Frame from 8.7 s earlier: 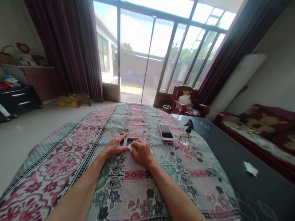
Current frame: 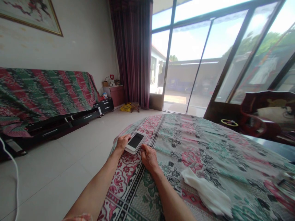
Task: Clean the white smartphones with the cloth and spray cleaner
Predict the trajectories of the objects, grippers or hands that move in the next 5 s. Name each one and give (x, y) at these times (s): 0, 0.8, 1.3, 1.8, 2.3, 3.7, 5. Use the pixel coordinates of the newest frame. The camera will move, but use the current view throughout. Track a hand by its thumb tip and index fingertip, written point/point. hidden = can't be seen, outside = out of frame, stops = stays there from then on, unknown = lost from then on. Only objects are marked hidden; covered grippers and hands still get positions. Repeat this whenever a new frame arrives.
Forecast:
white cleaning cloth: (207, 193) (207, 193) (204, 188) (195, 163) (196, 166) (199, 171) (199, 172)
left hand: (130, 135)/(132, 137) (174, 154)/(173, 156) (192, 170)/(190, 171) (179, 151)/(177, 151) (182, 154)/(180, 153) (186, 163)/(188, 159) (193, 164)/(192, 154)
right hand: (144, 152)/(139, 149) (202, 171)/(198, 175) (211, 182)/(209, 184) (209, 166)/(200, 167) (213, 168)/(208, 173) (215, 168)/(212, 165) (202, 172)/(200, 176)

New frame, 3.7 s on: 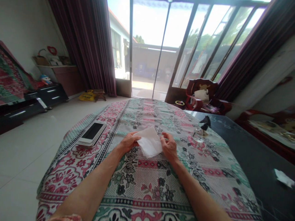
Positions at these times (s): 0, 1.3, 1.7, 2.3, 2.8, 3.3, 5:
white cleaning cloth: (150, 142) (149, 143) (150, 142) (155, 144) (155, 141) (150, 141) (160, 138)
left hand: (142, 139)/(144, 135) (146, 138)/(147, 130) (143, 135)/(145, 131) (143, 136)/(143, 131) (132, 134)/(134, 129) (132, 135)/(135, 130) (134, 133)/(135, 135)
right hand: (161, 137)/(160, 135) (152, 142)/(152, 145) (157, 140)/(156, 143) (169, 133)/(166, 137) (179, 135)/(178, 136) (170, 150)/(160, 140) (176, 131)/(174, 133)

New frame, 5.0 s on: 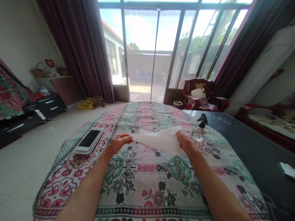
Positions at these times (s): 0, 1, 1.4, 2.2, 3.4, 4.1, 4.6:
white cleaning cloth: (158, 139) (148, 142) (147, 142) (145, 146) (153, 124) (157, 152) (159, 154)
left hand: (131, 137)/(132, 139) (130, 134)/(128, 135) (122, 132)/(122, 133) (130, 120)/(130, 120) (131, 120)/(130, 122) (135, 141)/(134, 143) (133, 143)/(132, 145)
right hand: (173, 131)/(172, 134) (160, 141)/(159, 142) (163, 151)/(163, 155) (155, 127)/(154, 127) (177, 119)/(176, 119) (176, 141)/(177, 144) (179, 145)/(177, 146)

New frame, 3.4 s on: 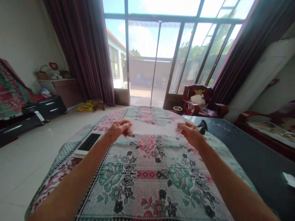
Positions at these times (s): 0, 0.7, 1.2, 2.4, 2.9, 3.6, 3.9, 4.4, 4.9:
white cleaning cloth: (154, 129) (158, 158) (159, 160) (157, 160) (156, 159) (155, 160) (157, 160) (159, 160) (163, 160)
left hand: (133, 124)/(131, 127) (135, 145)/(134, 148) (133, 148)/(132, 149) (131, 149)/(131, 151) (133, 139)/(135, 137) (141, 153)/(142, 153) (153, 166)/(155, 152) (152, 170)/(154, 154) (154, 169)/(156, 155)
right hand: (178, 125)/(177, 124) (176, 146)/(177, 150) (179, 151)/(178, 151) (177, 149)/(177, 151) (178, 148)/(176, 141) (163, 167)/(160, 167) (164, 163)/(161, 152) (164, 163)/(168, 149) (175, 163)/(176, 152)

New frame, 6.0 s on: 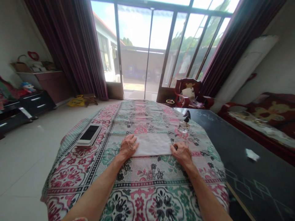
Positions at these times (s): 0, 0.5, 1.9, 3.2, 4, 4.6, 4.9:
white cleaning cloth: (153, 144) (153, 145) (137, 145) (134, 145) (141, 145) stops
left hand: (137, 143)/(137, 139) (138, 143)/(138, 139) (132, 139)/(134, 136) (129, 138)/(130, 135) unknown
right hand: (172, 145)/(174, 147) (171, 145)/(172, 148) (142, 139)/(140, 134) (139, 144)/(137, 142) (144, 146)/(146, 136) (147, 141)/(148, 140) (145, 143)/(147, 133)

